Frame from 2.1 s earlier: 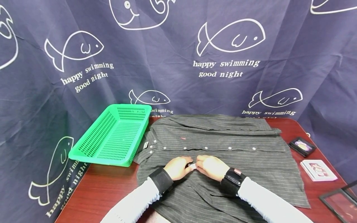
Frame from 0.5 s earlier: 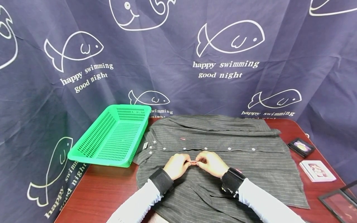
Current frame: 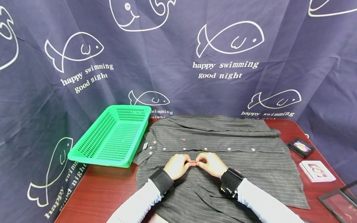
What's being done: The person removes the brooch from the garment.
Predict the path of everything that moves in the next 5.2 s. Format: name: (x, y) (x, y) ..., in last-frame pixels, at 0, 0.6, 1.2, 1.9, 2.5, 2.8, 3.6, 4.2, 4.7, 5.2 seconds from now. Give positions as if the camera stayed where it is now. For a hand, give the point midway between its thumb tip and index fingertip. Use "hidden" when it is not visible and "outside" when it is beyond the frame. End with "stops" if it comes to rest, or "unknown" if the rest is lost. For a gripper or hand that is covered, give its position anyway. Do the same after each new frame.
round red brooch: (193, 163) (193, 163) (193, 164) (193, 165) (193, 167) (195, 165) (200, 150) (198, 144) (199, 143) (203, 142)
right hand: (200, 165) (201, 164) (201, 164) (201, 166) (202, 167) (203, 166) (208, 151) (206, 146) (208, 144) (211, 144)

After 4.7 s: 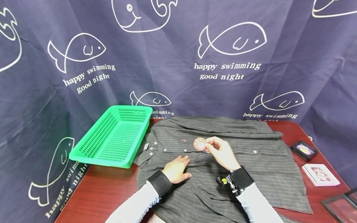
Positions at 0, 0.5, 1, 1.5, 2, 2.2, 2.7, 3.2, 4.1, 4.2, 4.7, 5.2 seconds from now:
right hand: (209, 145) (212, 145) (213, 144) (213, 145) (210, 147) (208, 148) (206, 150) (205, 152) (212, 140) (212, 140) (207, 145) (207, 148)

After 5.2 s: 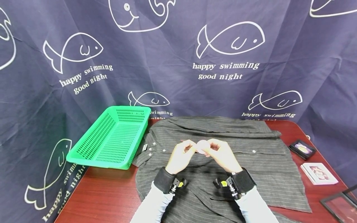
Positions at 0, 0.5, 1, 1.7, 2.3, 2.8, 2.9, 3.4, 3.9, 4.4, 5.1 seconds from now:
right hand: (206, 148) (206, 148) (206, 148) (206, 148) (207, 148) (206, 148) (206, 148) (208, 147) (213, 143) (210, 147) (209, 149)

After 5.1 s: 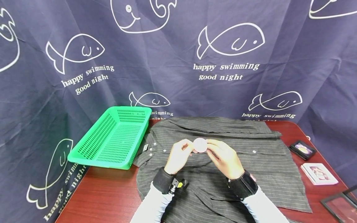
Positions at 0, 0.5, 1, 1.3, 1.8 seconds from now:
round red brooch: (200, 145) (201, 147) (211, 144) (221, 144) (243, 147)
left hand: (199, 147) (199, 148) (199, 149) (196, 150) (185, 150)
right hand: (209, 149) (211, 151) (220, 148) (230, 150) (250, 153)

